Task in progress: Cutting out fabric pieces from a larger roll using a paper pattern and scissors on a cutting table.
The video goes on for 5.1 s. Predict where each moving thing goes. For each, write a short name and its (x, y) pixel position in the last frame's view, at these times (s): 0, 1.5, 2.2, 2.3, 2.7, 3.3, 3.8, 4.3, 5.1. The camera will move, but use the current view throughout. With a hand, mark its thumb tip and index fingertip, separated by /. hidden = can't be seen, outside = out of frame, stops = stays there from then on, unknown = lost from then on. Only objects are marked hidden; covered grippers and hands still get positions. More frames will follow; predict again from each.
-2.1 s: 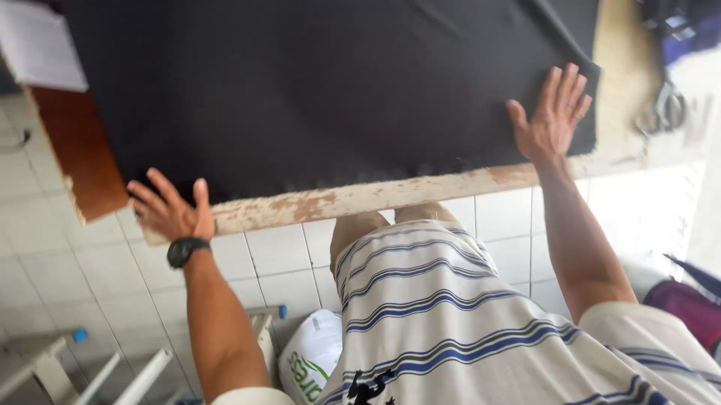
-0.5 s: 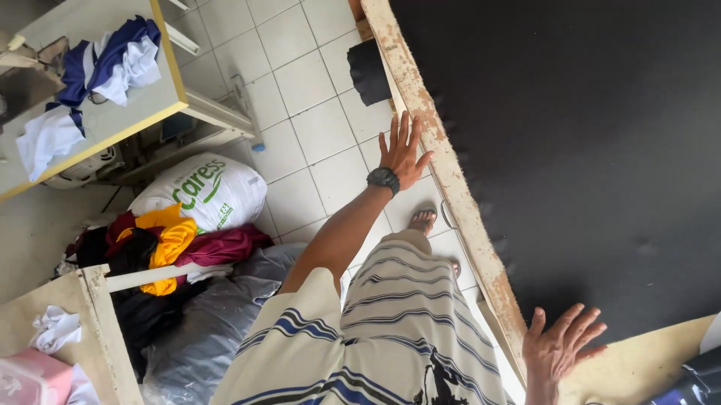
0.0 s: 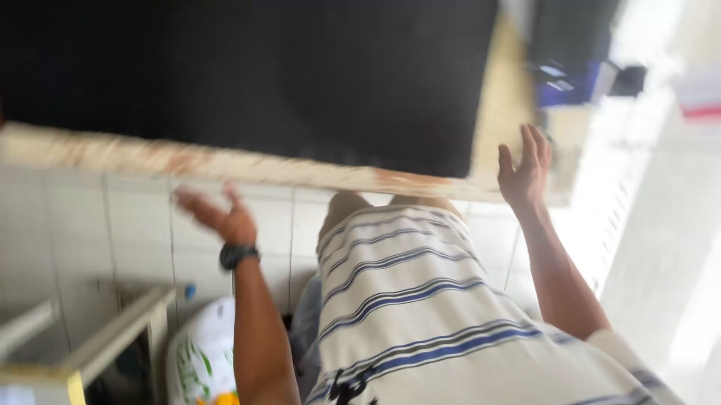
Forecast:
large black fabric sheet: (254, 73) (254, 73) (254, 73) (254, 73) (254, 73) (254, 73) (434, 85) (422, 55) (411, 22)
black-handled tailor's scissors: hidden (544, 175) (526, 163) (524, 163) (521, 165) (514, 166) (478, 167) (448, 167) (404, 164)
narrow black fabric strip: hidden hidden hidden hidden hidden hidden hidden (443, 164) (427, 160)
left hand: (227, 182)/(188, 191) (450, 178)/(450, 176) (460, 161)/(463, 164) (460, 161)/(463, 164) (462, 162)/(465, 166) (462, 163)/(465, 167) stops
right hand: (503, 147)/(524, 125) (570, 191)/(571, 170) (549, 170)/(543, 161) (548, 174)/(539, 160) (538, 177)/(531, 159) (533, 177)/(531, 160) (501, 175)/(500, 158) (476, 171)/(480, 157) (437, 168)/(442, 153)

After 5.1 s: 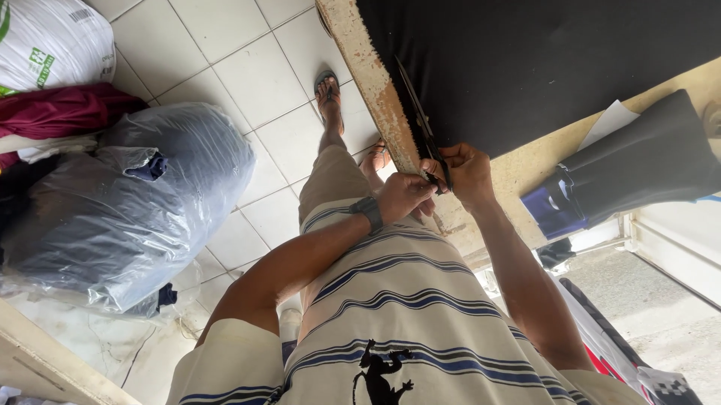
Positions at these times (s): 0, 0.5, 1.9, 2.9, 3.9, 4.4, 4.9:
black-handled tailor's scissors: (425, 124) (408, 82) outside outside outside outside outside
narrow black fabric strip: (421, 149) (426, 160) (411, 129) (401, 85) outside outside outside
left hand: (435, 187)/(436, 191) (436, 188)/(438, 193) (436, 197)/(436, 202) (425, 176)/(421, 178) outside outside outside
right hand: (422, 162)/(437, 158) (408, 116)/(423, 117) (362, 12)/(387, 24) outside (354, 0)/(377, 0) outside outside

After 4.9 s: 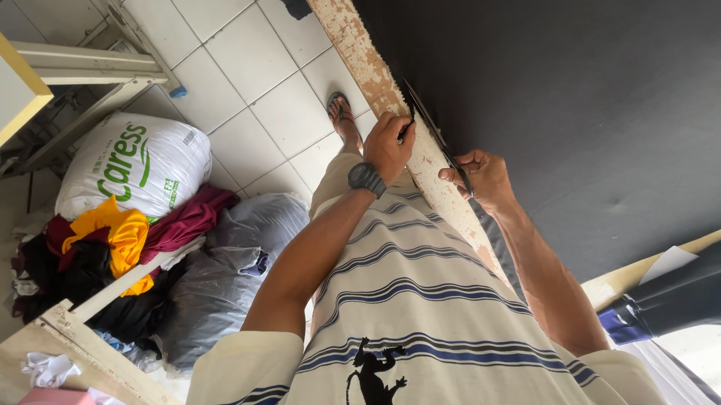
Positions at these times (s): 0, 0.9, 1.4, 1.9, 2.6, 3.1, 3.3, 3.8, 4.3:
black-handled tailor's scissors: (444, 149) (422, 111) (443, 146) (382, 135) (358, 92) (358, 95) (354, 96) (365, 275) (386, 365)
narrow black fabric strip: (407, 121) (406, 111) (358, 26) (373, 6) (349, 10) (349, 7) (346, 1) (348, 129) (470, 385)
left hand: (415, 125)/(409, 122) (412, 126)/(407, 124) (337, 17)/(338, 19) outside outside outside outside (363, 195)/(364, 194) outside/(491, 400)
right hand: (440, 173)/(454, 165) (421, 138)/(437, 132) (433, 191)/(465, 167) (389, 173)/(386, 185) (356, 127)/(338, 114) (341, 123)/(340, 128) (331, 125)/(337, 131) (351, 284)/(348, 283) (378, 363)/(370, 358)

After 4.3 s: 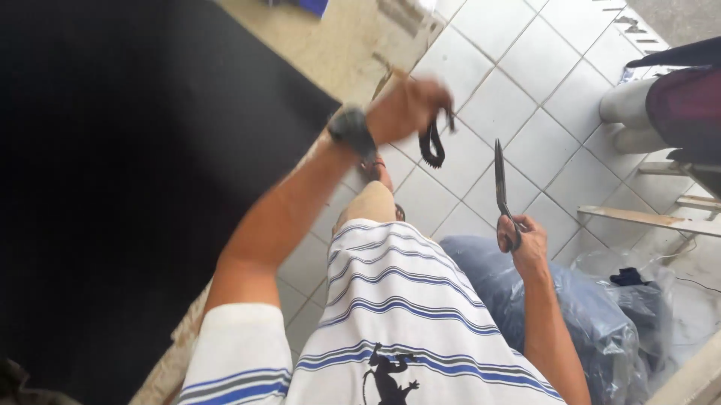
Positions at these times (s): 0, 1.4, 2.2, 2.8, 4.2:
large black fabric sheet: (113, 169) (113, 169) (89, 222) (116, 186) (116, 186)
black-handled tailor's scissors: (502, 202) (346, 32) (336, 35) stops
left hand: (445, 110)/(447, 103) (297, 168)/(277, 166) (143, 355)/(119, 380) (236, 123)/(222, 114) (285, 9)/outside
right hand: (500, 214)/(504, 219) (385, 42)/(363, 36) (291, 163)/(283, 122) outside outside

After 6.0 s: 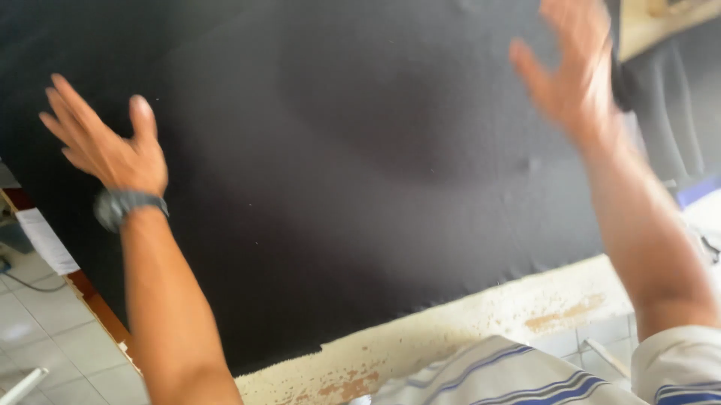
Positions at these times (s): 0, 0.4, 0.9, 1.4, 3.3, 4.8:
large black fabric sheet: (338, 152) (315, 202) (337, 208) (351, 184) stops
folded stack of black, blue and white jersey pieces: (676, 107) (676, 107) (676, 107) (676, 107) (695, 82) (440, 260)
left hand: (143, 106)/(65, 88) (223, 371)/(179, 373) (256, 375)/(208, 396) (644, 203)/(677, 187) outside (366, 372)/(338, 362)
right hand: (524, 91)/(545, 64) (544, 273)/(563, 249) (590, 272)/(607, 246) (689, 215)/(705, 198) outside (561, 242)/(565, 217)

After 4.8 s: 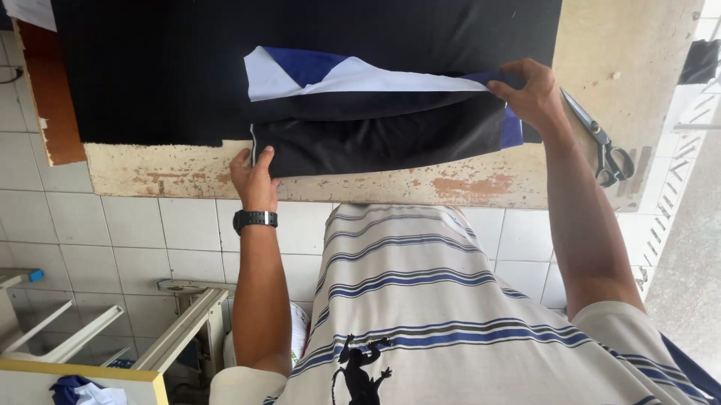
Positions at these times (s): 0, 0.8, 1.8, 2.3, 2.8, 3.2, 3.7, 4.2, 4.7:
large black fabric sheet: (259, 39) (315, 4) outside outside stops
folded stack of black, blue and white jersey pieces: (383, 118) (394, 140) (394, 140) (388, 102) (389, 85) (388, 87) (386, 87) (393, 77) (395, 118)
left hand: (269, 147)/(248, 147) outside outside (291, 72)/(283, 25) (276, 13)/(273, 12) outside (288, 80)/(284, 38) (258, 88)/(262, 78) (272, 197)/(287, 190)
right hand: (490, 82)/(503, 69) outside unknown

